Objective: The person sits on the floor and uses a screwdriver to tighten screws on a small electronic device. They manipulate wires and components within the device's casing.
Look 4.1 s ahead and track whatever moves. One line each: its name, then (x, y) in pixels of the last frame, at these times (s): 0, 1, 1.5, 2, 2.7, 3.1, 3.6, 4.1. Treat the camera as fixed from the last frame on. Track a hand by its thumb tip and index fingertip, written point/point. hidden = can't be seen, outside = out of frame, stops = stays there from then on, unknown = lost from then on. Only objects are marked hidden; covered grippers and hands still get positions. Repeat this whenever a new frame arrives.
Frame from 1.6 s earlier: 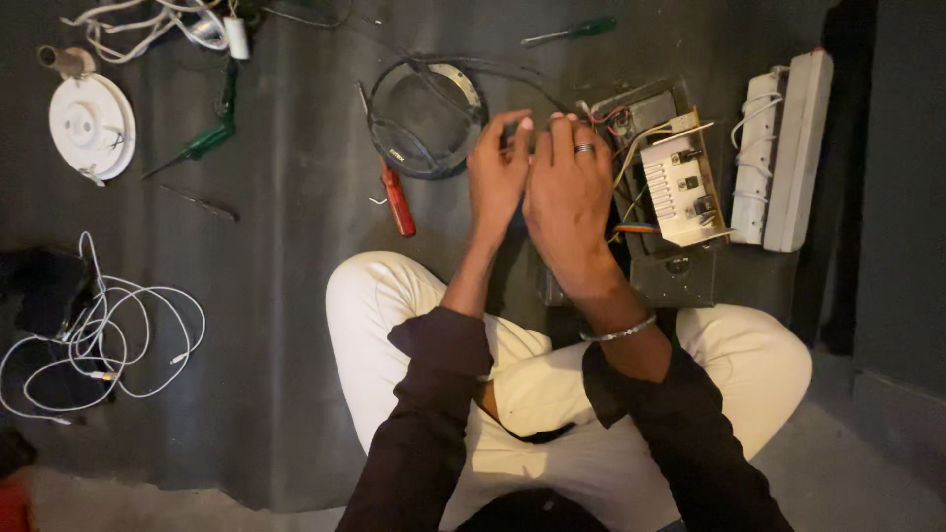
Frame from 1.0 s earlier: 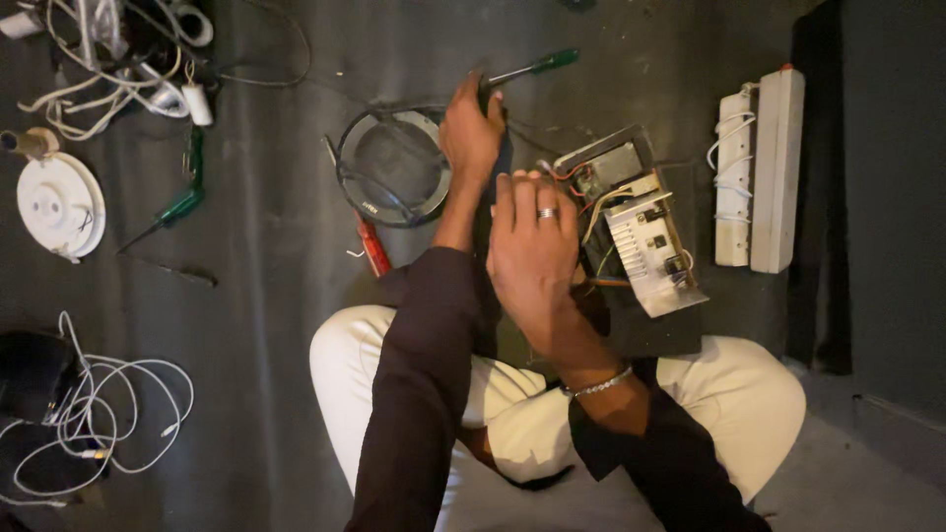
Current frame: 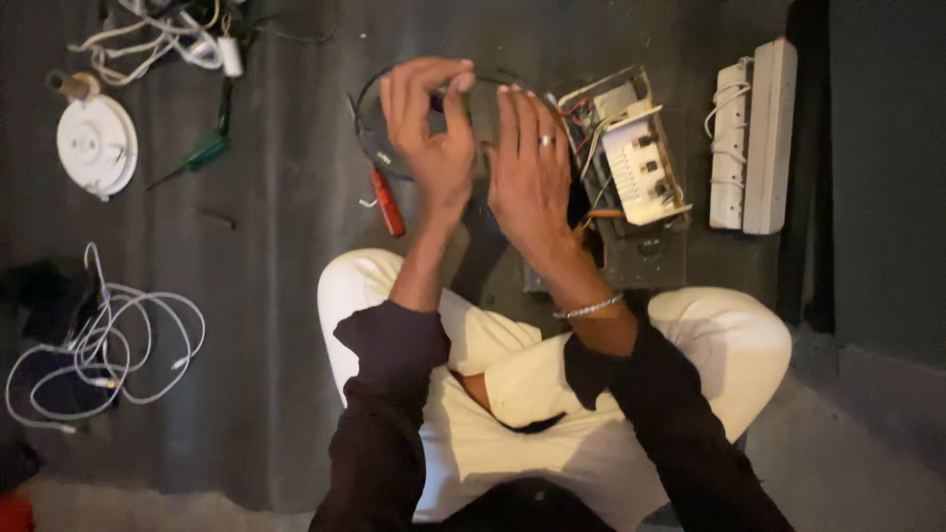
green-handled screwdriver: (440, 102) (576, 135) (579, 132) (591, 122) (600, 128) (629, 167) (604, 189) (597, 190)
small metal screw fitting: hidden hidden hidden hidden (487, 133) (543, 103) (573, 139) (568, 141)
left hand: (458, 85)/(461, 78) (476, 181)/(475, 164) (459, 167)/(462, 160) (491, 178)/(489, 160) (504, 127)/(505, 120) (540, 106)/(541, 92) (558, 150)/(569, 135) (555, 154)/(561, 144)
right hand: (494, 153)/(505, 93) (559, 136)/(573, 115) (568, 133)/(579, 110) (595, 117)/(606, 93) (601, 130)/(617, 100) (666, 136)/(655, 108) (586, 146)/(580, 141) (577, 147)/(574, 157)

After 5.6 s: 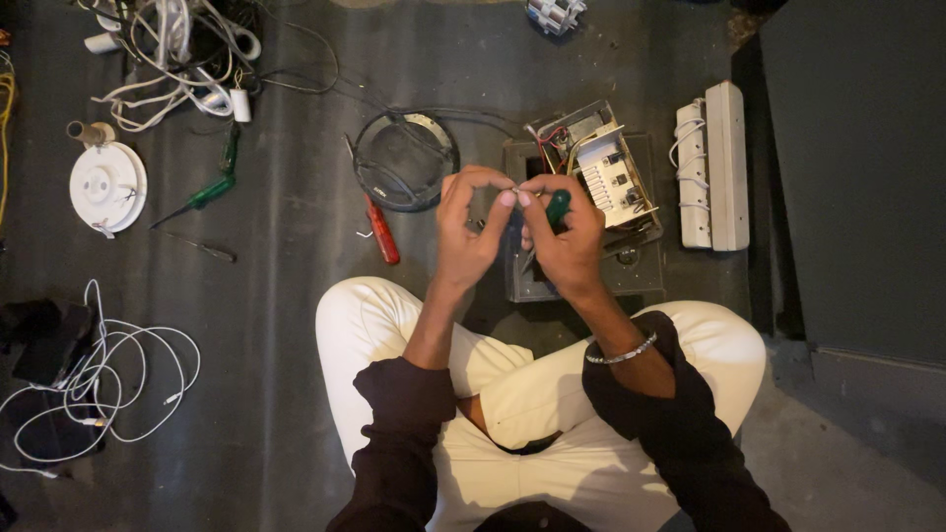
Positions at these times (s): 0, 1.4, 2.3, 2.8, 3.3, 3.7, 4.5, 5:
green-handled screwdriver: (545, 229) (544, 232) (540, 235) (545, 235) (547, 238) (549, 229) (558, 201) (578, 198)
small metal screw fitting: (516, 191) (515, 199) (510, 189) (513, 190) (517, 193) (504, 179) (481, 177) (489, 182)
left hand: (512, 195)/(505, 185) (510, 201)/(506, 189) (501, 195)/(496, 188) (501, 195)/(504, 191) (512, 200)/(510, 190) (500, 189)/(497, 182) (481, 184)/(475, 163) (485, 186)/(484, 175)
right hand: (522, 199)/(526, 190) (523, 199)/(524, 196) (522, 194)/(512, 195) (520, 195)/(518, 201) (526, 192)/(518, 203) (524, 192)/(515, 182) (566, 195)/(580, 172) (584, 200)/(607, 176)

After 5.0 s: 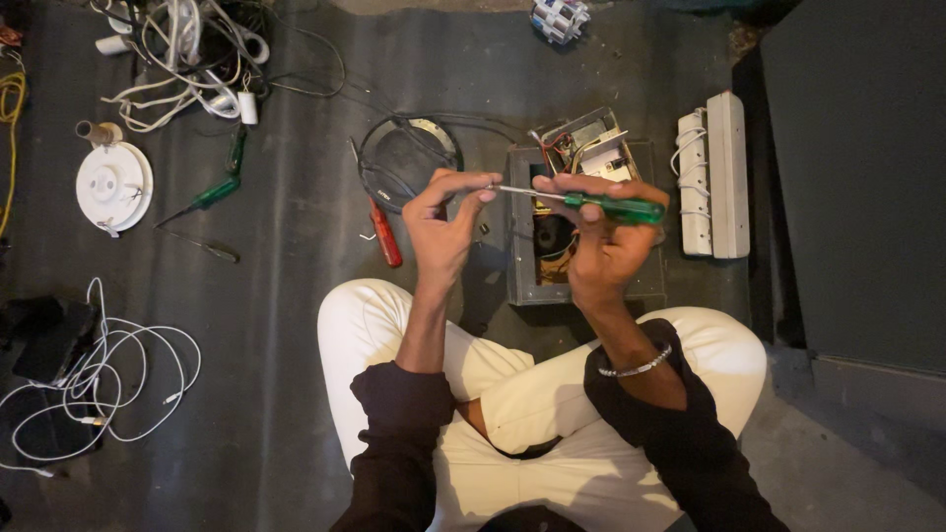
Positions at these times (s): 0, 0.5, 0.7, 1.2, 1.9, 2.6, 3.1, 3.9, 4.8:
green-handled screwdriver: (582, 202) (586, 204) (585, 198) (596, 181) (592, 179) (594, 175) (586, 194) (525, 205) (508, 220)
small metal screw fitting: (494, 186) (495, 189) (498, 191) (504, 194) (505, 192) (505, 190) (499, 187) (454, 178) (449, 175)
left hand: (490, 190)/(489, 179) (494, 193)/(493, 183) (491, 195)/(493, 186) (498, 198)/(498, 189) (497, 194)/(502, 187) (499, 194)/(499, 187) (493, 189)/(493, 185) (439, 177)/(449, 170) (450, 179)/(450, 158)
right hand: (588, 204)/(611, 181) (585, 209)/(617, 186) (575, 206)/(610, 184) (609, 178)/(643, 152) (608, 181)/(683, 115) (623, 177)/(678, 157) (609, 190)/(649, 152) (533, 216)/(542, 188) (511, 235)/(498, 204)

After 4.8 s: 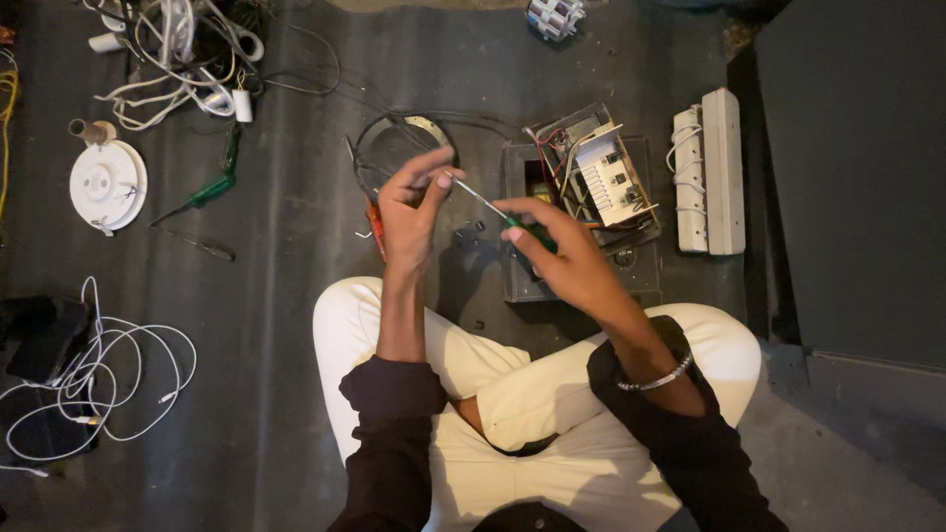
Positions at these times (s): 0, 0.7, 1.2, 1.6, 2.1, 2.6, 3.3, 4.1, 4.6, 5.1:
right hand: (510, 234)/(498, 204) (510, 227)/(522, 208) (506, 227)/(521, 208) (510, 227)/(522, 206) (504, 225)/(518, 205) (506, 222)/(519, 207) (509, 211)/(515, 207) stops

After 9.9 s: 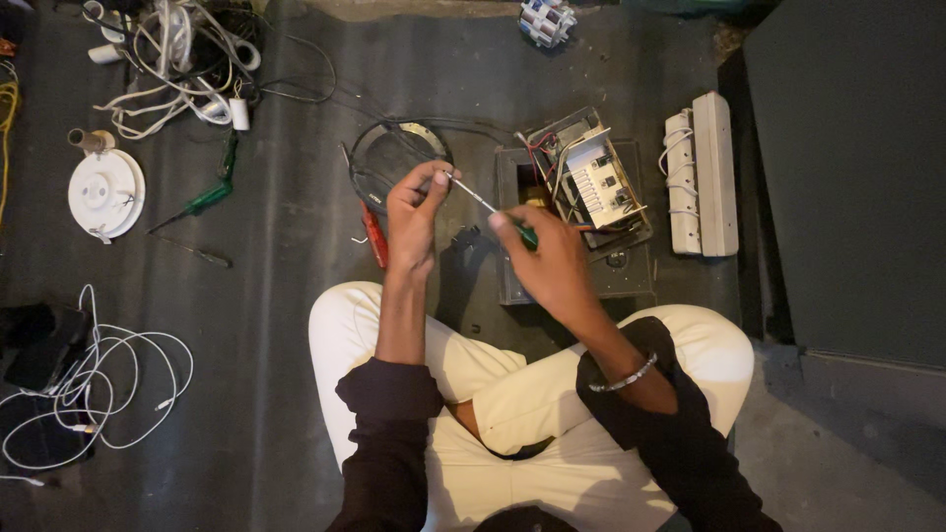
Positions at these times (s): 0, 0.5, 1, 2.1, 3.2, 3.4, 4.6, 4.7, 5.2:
green-handled screwdriver: (500, 216) (501, 216) (500, 218) (499, 218) (506, 214) (524, 225) (631, 198) stops
small metal screw fitting: (446, 174) (447, 174) (444, 175) (443, 175) (449, 176) (484, 194) hidden hidden hidden
circuit board assembly with metal heat sink and panel: (597, 174) (597, 174) (597, 174) (597, 174) (597, 174) (597, 174) (577, 175) (570, 175) (560, 179)
left hand: (446, 175)/(453, 170) (446, 174)/(454, 171) (442, 175)/(451, 170) (440, 176)/(448, 171) (445, 176)/(456, 173) (481, 192)/(489, 189) (549, 216)/(563, 217) stops
right hand: (503, 219)/(506, 220) (508, 213)/(513, 226) (499, 223)/(500, 217) (495, 227)/(501, 212) (498, 224)/(505, 213) (497, 220)/(499, 209) (600, 165)/(620, 165) (597, 168)/(615, 164) (584, 171)/(597, 155)

